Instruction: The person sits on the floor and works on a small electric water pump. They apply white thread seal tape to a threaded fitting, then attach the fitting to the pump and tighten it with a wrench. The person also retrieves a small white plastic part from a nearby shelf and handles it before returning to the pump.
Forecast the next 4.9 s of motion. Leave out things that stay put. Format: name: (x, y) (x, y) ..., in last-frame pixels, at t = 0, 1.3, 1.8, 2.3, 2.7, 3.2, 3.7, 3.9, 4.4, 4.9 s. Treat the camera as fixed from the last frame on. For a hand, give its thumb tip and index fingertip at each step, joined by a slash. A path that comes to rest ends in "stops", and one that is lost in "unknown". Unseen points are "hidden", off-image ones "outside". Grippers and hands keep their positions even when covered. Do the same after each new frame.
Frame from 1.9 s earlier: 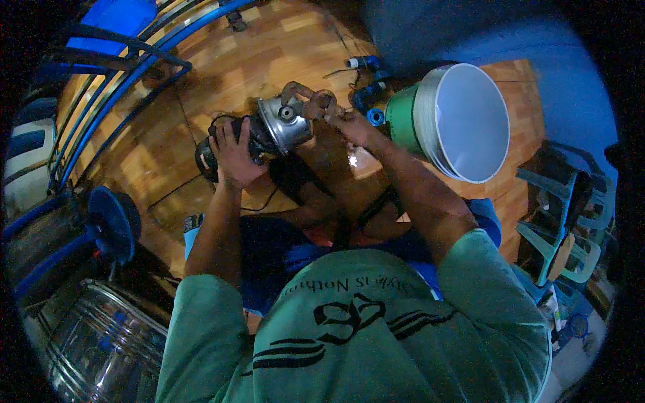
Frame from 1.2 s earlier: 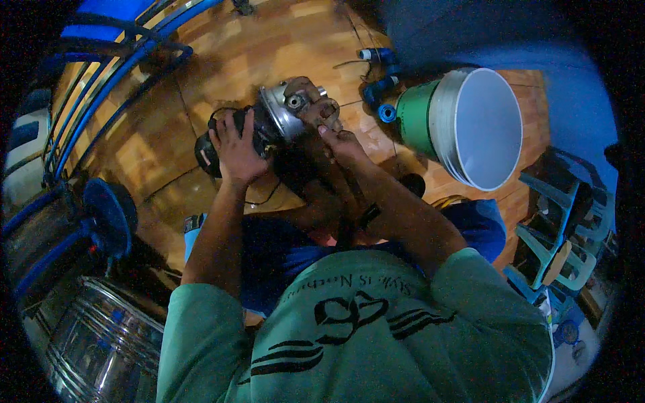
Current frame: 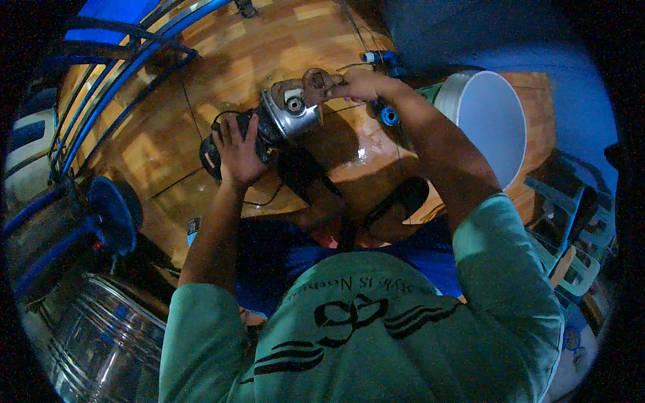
rusty pipe wrench: (333, 87) (312, 137) (340, 101) (336, 106) (328, 130) (343, 114) (360, 154) (361, 154) (371, 153) (371, 153)
left hand: (274, 151)/(254, 114) (268, 148)/(255, 114) (277, 150)/(257, 113) (274, 152)/(255, 116) (272, 151)/(256, 115) (276, 152)/(254, 116) (274, 154)/(255, 116) (266, 156)/(252, 116) (293, 122)/(287, 93) (439, 157)/(448, 133)
right hand: (325, 96)/(348, 100) (306, 135)/(301, 156) (331, 107)/(352, 122) (329, 112)/(345, 125) (316, 130)/(317, 149) (337, 118)/(330, 131) (352, 161)/(359, 161) (352, 163)/(359, 160) (464, 205)/(463, 179) (528, 318)/(538, 308)

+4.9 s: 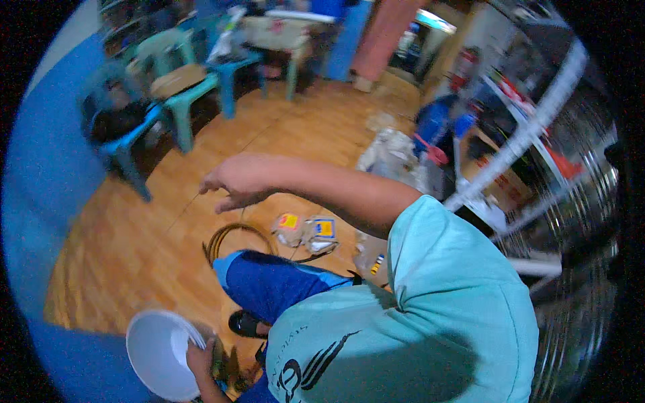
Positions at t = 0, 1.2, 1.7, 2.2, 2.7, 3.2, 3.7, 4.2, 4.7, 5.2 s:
threaded fitting with white ends: hidden (479, 195) (417, 190) (173, 388) outside outside outside outside outside outside
left hand: (208, 341)/(190, 338) (205, 353)/(191, 359) (210, 358)/(194, 357) (184, 385)/(165, 382) outside outside outside outside outside outside
right hand: (221, 213)/(207, 190) (484, 192)/(487, 188) (418, 200)/(418, 197) (182, 375)/(180, 376) outside outside outside outside outside outside

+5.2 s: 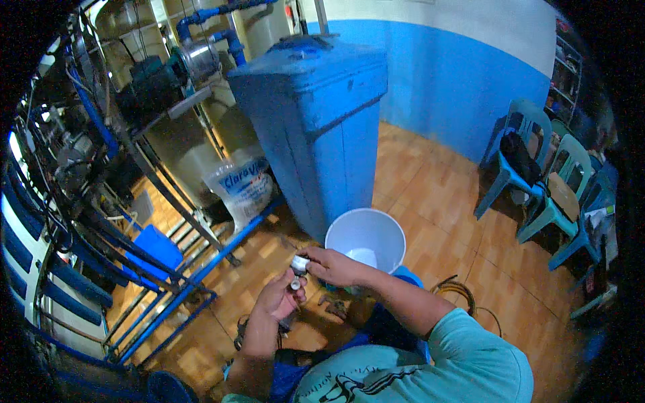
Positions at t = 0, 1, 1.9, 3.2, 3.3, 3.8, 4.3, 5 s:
threaded fitting with white ends: (298, 270) (268, 283) (268, 266) (279, 285) (280, 288) (267, 267) (270, 262) (261, 263)
blue spool of white thread seal tape: hidden (309, 49) (275, 248) (275, 222) (273, 223) (270, 229) (257, 231) (257, 227)
left hand: (287, 270)/(297, 270) (260, 282)/(264, 275) (277, 256)/(268, 245) (284, 263)/(286, 261) (284, 268)/(287, 268) (270, 271)/(271, 255) (272, 263)/(274, 248) (274, 266)/(268, 252)
right hand: (307, 268)/(297, 256) (311, 54)/(307, 42) (285, 254)/(275, 228) (300, 191)/(263, 203) (303, 186)/(261, 201) (299, 186)/(256, 209) (282, 193)/(248, 213) (279, 194)/(244, 208)

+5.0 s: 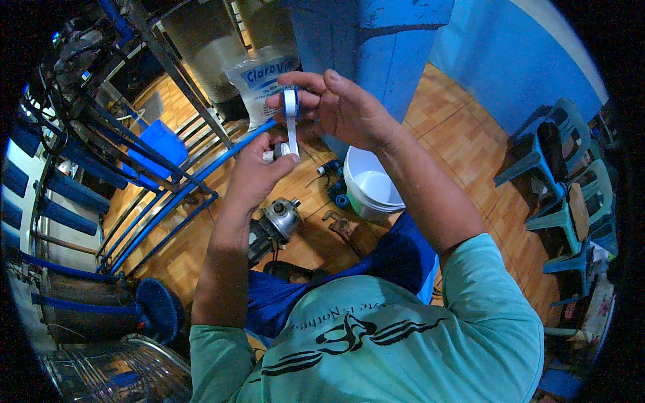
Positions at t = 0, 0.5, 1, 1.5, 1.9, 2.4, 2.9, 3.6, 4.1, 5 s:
threaded fitting with white ends: (281, 152) (282, 156) (277, 142) (266, 135) (263, 146) (272, 150) (282, 159) (264, 144) (260, 152) (264, 146)
blue spool of white thread seal tape: (290, 102) (291, 122) (296, 148) (303, 213) (261, 107) (266, 96) (277, 72) (294, 197) (277, 157) (294, 184)
left hand: (296, 157)/(291, 142) (295, 164)/(285, 145) (285, 147)/(280, 131) (271, 137)/(269, 125) (276, 145)/(274, 129) (281, 161)/(275, 138) (293, 172)/(288, 148) (276, 151)/(270, 135) (281, 153)/(276, 134) (275, 156)/(269, 135)
right hand: (329, 65)/(277, 81) (298, 125)/(284, 108) (295, 160)/(293, 141) (307, 222)/(295, 197) (266, 113)/(250, 103) (285, 110)/(256, 77) (286, 90)/(270, 53) (298, 208)/(294, 174) (277, 165)/(260, 153) (300, 197)/(293, 163)

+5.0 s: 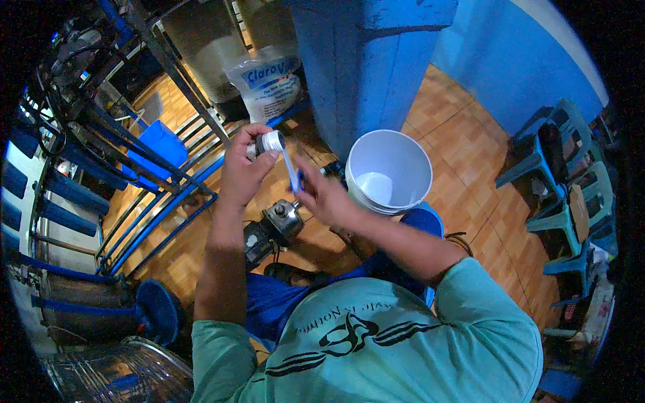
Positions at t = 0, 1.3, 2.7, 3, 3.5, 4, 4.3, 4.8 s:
threaded fitting with white ends: (266, 144) (277, 155) (284, 163) (280, 166) (251, 131) (250, 126) (257, 125) (265, 122)
blue spool of white thread seal tape: (296, 182) (303, 201) (306, 197) (270, 74) (292, 134) (291, 138) (290, 140) (289, 144)
left hand: (278, 154)/(271, 133) (286, 164)/(279, 143) (290, 175)/(283, 155) (286, 175)/(280, 156) (243, 129)/(251, 120) (244, 118)/(251, 115) (256, 120)/(258, 115) (257, 114)/(263, 112)
right hand: (302, 195)/(295, 162) (303, 196)/(295, 177) (311, 200)/(303, 183) (279, 85)/(269, 53) (292, 136)/(276, 124) (267, 149)/(270, 153) (271, 149)/(272, 151) (276, 154)/(272, 141)

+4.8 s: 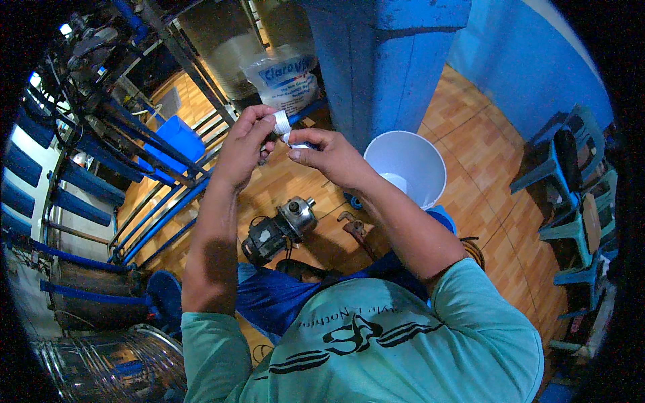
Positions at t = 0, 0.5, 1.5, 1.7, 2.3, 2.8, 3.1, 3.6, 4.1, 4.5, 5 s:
threaded fitting with white ends: (278, 125) (279, 124) (283, 162) (284, 160) (285, 168) (279, 149) (282, 150) (283, 154) (271, 144) (269, 137) (262, 144)
blue spool of white thread seal tape: (301, 147) (307, 143) (300, 135) (297, 132) (294, 96) (283, 98) (284, 96) (287, 88) (303, 169) (293, 204) (259, 108)
left hand: (271, 117)/(277, 115) (271, 120)/(275, 116) (293, 150)/(288, 146) (293, 146)/(288, 145) (282, 160)/(284, 158) (279, 139)/(282, 130) (295, 145)/(287, 138) (293, 158)/(283, 144) (278, 149)/(276, 135) (272, 135)/(271, 124) (279, 145)/(276, 128)
right hand: (288, 156)/(285, 144) (291, 153)/(279, 132) (306, 143)/(294, 124) (303, 133)/(294, 114) (305, 86)/(288, 79) (295, 86)/(277, 80) (293, 87)/(279, 79) (298, 75)/(283, 72) (304, 180)/(299, 143) (300, 211)/(287, 193) (267, 107)/(248, 100)

